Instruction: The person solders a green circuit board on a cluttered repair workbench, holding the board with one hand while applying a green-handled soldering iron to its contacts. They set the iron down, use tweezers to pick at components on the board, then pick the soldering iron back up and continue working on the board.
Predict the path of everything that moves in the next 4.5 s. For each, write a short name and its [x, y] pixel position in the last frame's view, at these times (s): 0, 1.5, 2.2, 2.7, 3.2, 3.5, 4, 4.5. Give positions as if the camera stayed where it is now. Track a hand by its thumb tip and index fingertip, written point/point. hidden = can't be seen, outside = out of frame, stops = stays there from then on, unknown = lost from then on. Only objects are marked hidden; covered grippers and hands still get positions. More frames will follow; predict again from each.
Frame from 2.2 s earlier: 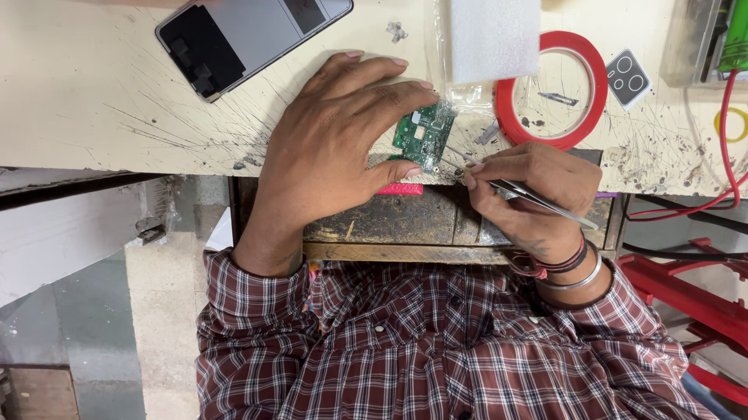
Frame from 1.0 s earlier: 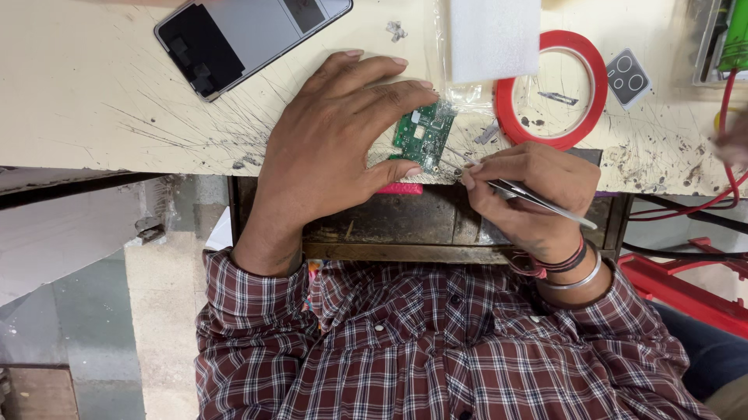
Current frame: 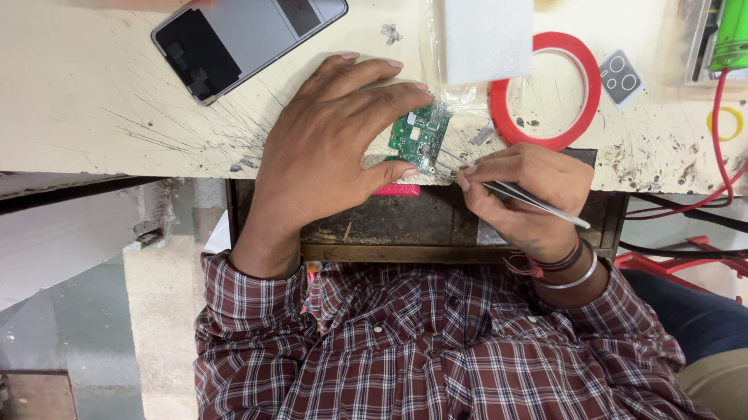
metal tweezers: [513, 192] [512, 191] [510, 192] [528, 186] [602, 219] [583, 230] [625, 163] [676, 79]
right hand: [461, 181]/[473, 175] [459, 180]/[471, 175] [457, 180]/[468, 177] [480, 175]/[496, 169] [585, 192]/[583, 182] [583, 234]/[583, 227] [638, 172]/[653, 186] outside

